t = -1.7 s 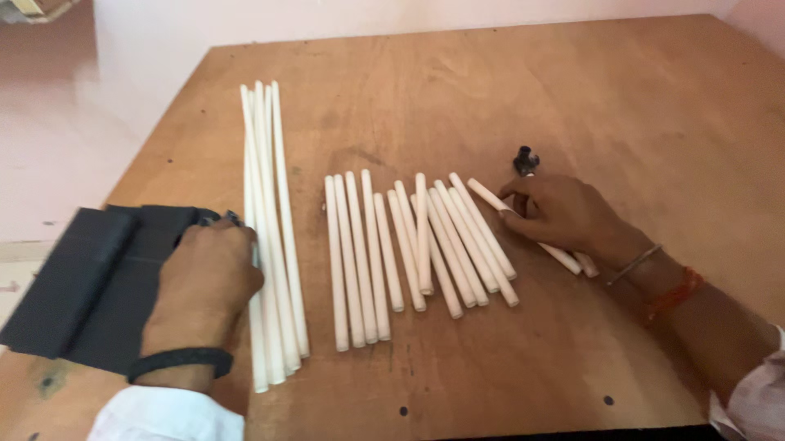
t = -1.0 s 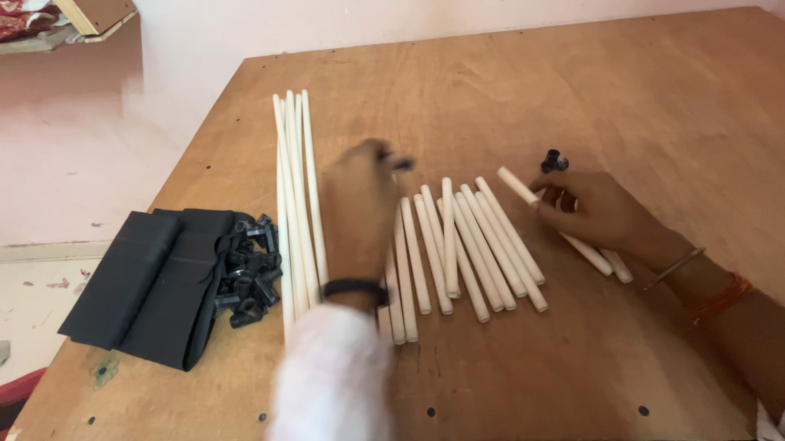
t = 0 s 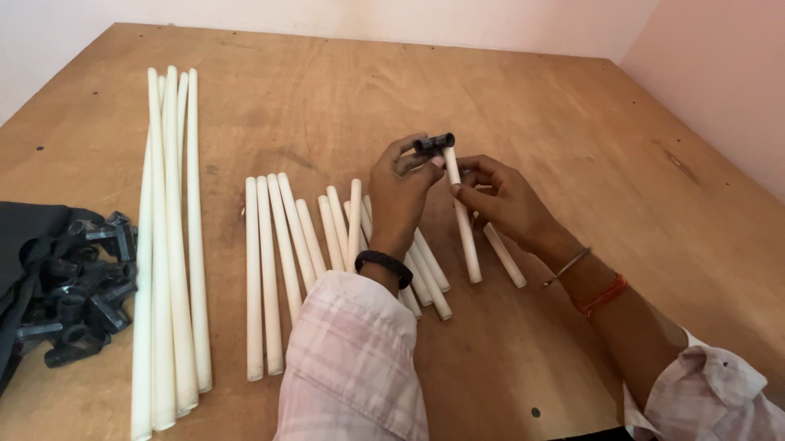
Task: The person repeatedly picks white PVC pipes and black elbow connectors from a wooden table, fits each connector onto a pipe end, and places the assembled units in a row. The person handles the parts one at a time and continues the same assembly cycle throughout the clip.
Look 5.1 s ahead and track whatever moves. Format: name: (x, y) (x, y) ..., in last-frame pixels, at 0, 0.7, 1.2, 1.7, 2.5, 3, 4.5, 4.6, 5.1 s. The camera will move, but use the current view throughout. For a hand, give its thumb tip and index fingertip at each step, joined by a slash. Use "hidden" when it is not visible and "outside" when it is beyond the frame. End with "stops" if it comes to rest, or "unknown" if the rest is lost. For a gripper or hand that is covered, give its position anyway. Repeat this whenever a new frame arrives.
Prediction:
short white PVC pipe: (462, 214) (460, 222) (450, 211) (450, 211) (453, 206) (450, 197) (473, 239) stops
black elbow connector: (434, 145) (432, 134) (423, 116) (421, 110) (433, 103) (447, 92) (452, 145) (452, 144) (460, 147)
left hand: (438, 161)/(426, 136) (439, 150)/(421, 127) (417, 132)/(411, 116) (423, 126)/(415, 119) (428, 122)/(425, 116) (440, 119)/(437, 108) (463, 176)/(447, 127) (462, 175)/(444, 126) (466, 178)/(452, 136)
right hand: (456, 189)/(450, 171) (452, 199)/(445, 179) (444, 200)/(436, 170) (443, 201)/(436, 168) (448, 194)/(439, 162) (449, 183)/(445, 152) (460, 194)/(466, 123) (456, 197)/(467, 127) (459, 200)/(461, 130)

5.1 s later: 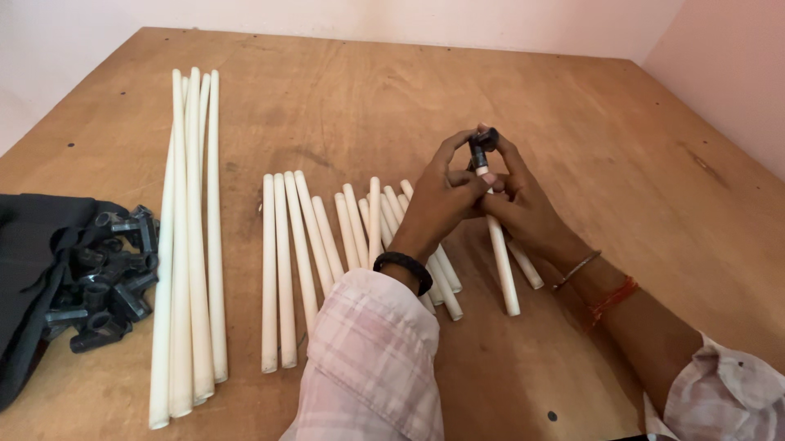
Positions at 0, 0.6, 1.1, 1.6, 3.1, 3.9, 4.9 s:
short white PVC pipe: (498, 240) (502, 238) (500, 238) (501, 241) (482, 238) (490, 245) (492, 213)
black elbow connector: (482, 145) (474, 147) (468, 148) (469, 152) (489, 138) (493, 145) (490, 118)
left hand: (489, 175)/(474, 133) (486, 175)/(467, 138) (482, 176)/(464, 142) (478, 175)/(462, 143) (480, 151)/(501, 163) (478, 149)/(508, 171) (484, 144)/(494, 128)
right hand: (481, 198)/(483, 127) (482, 197)/(484, 134) (476, 198)/(476, 137) (478, 198)/(478, 138) (513, 141)/(498, 145) (509, 144)/(493, 146) (517, 136)/(514, 112)

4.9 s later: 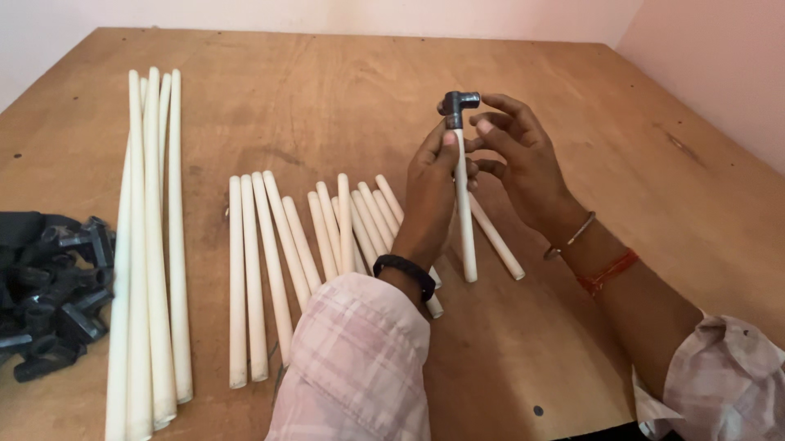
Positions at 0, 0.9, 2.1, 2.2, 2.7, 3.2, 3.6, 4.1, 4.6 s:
short white PVC pipe: (465, 205) (470, 220) (466, 188) (466, 189) (459, 197) (464, 199) (460, 199) (466, 231) (460, 230)
black elbow connector: (457, 105) (482, 120) (454, 88) (450, 89) (444, 102) (447, 105) (439, 106) (430, 144) (413, 152)
left hand: (453, 133)/(463, 116) (467, 150)/(476, 139) (449, 127)/(455, 122) (449, 122)/(430, 110) (556, 152)/(536, 141) (560, 146)/(541, 130) (566, 144)/(547, 123) (460, 158)/(428, 144) (447, 184)/(421, 160)
right hand: (485, 124)/(482, 98) (475, 138)/(475, 110) (467, 159)/(449, 150) (463, 157)/(446, 152) (453, 162)/(446, 163) (457, 167)/(450, 165) (453, 166)/(445, 165) (460, 187)/(447, 184) (466, 195)/(444, 182)

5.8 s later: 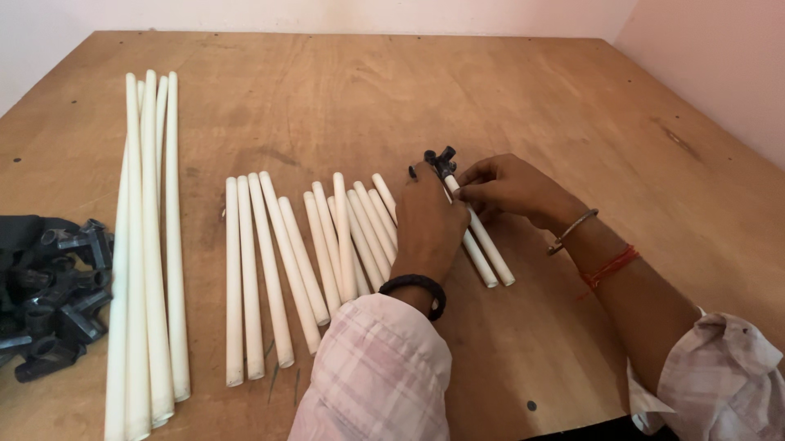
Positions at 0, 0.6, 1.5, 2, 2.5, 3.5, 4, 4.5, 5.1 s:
short white PVC pipe: (467, 238) (467, 227) (463, 219) (466, 229) (470, 232) (471, 236) (470, 237) (469, 237) (457, 237)
black elbow connector: (424, 167) (430, 155) (427, 140) (429, 152) (429, 159) (427, 163) (428, 164) (428, 163) (413, 171)
white pipe with black connector attached: (475, 222) (474, 217) (470, 206) (473, 213) (475, 216) (477, 219) stops
left hand: (457, 199)/(434, 174) (475, 205)/(441, 167) (456, 181)/(445, 174) (463, 186)/(434, 171) (462, 193)/(442, 180) (459, 199)/(440, 191) (459, 200)/(443, 191) (459, 200)/(444, 191) (401, 180)/(387, 174)
right hand: (462, 193)/(457, 192) (459, 191)/(457, 189) (465, 181)/(458, 174) (463, 189)/(458, 178) (462, 195)/(455, 183) (461, 199)/(460, 188) (461, 200)/(460, 189) (461, 200)/(460, 189) (445, 186)/(457, 187)

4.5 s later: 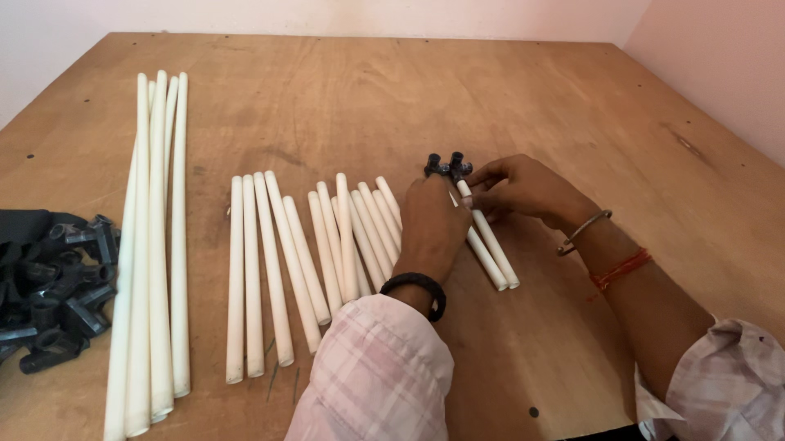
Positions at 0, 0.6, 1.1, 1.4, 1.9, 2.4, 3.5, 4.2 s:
black elbow connector: (434, 165) (419, 175) stops
short white PVC pipe: (406, 230) (406, 230) (406, 230) (406, 230) (401, 240) (399, 238) (411, 235) (458, 176)
left hand: (465, 202)/(450, 193) (407, 181)/(394, 175) (108, 212)/(95, 187) (107, 241)/(91, 209) (113, 244)/(101, 234) (115, 270)/(121, 229) (81, 229)/(91, 228) (422, 130)/(423, 120)
right hand: (468, 202)/(467, 192) (452, 188)/(463, 190) (396, 259)/(399, 226) (396, 243)/(396, 218) (395, 239)/(390, 221) (395, 242)/(388, 216) (402, 251)/(403, 233) (461, 196)/(443, 165)

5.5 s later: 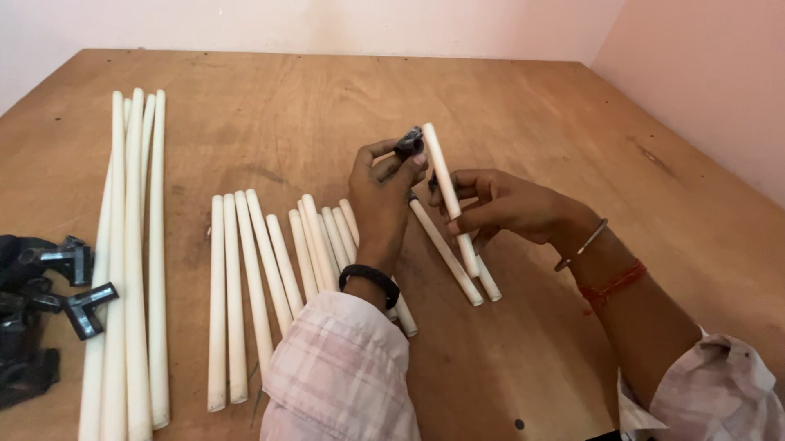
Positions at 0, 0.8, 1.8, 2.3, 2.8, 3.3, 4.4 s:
short white PVC pipe: (450, 200) (469, 175) (465, 204) (466, 204) (472, 203) (469, 206) (458, 216)
black elbow connector: (410, 143) (413, 150) (392, 135) (388, 134) (400, 135) (400, 132) (420, 123)
left hand: (420, 155)/(401, 143) (415, 159)/(408, 129) (396, 140)/(397, 141) (398, 138)/(403, 144) (410, 142)/(412, 149) (406, 143)/(415, 151) (411, 140)/(411, 143)
right hand: (453, 227)/(435, 206) (456, 168)/(440, 166) (453, 190)/(433, 194) (450, 197)/(434, 192) (457, 192)/(438, 182) (443, 184)/(438, 188) (441, 184)/(435, 184)

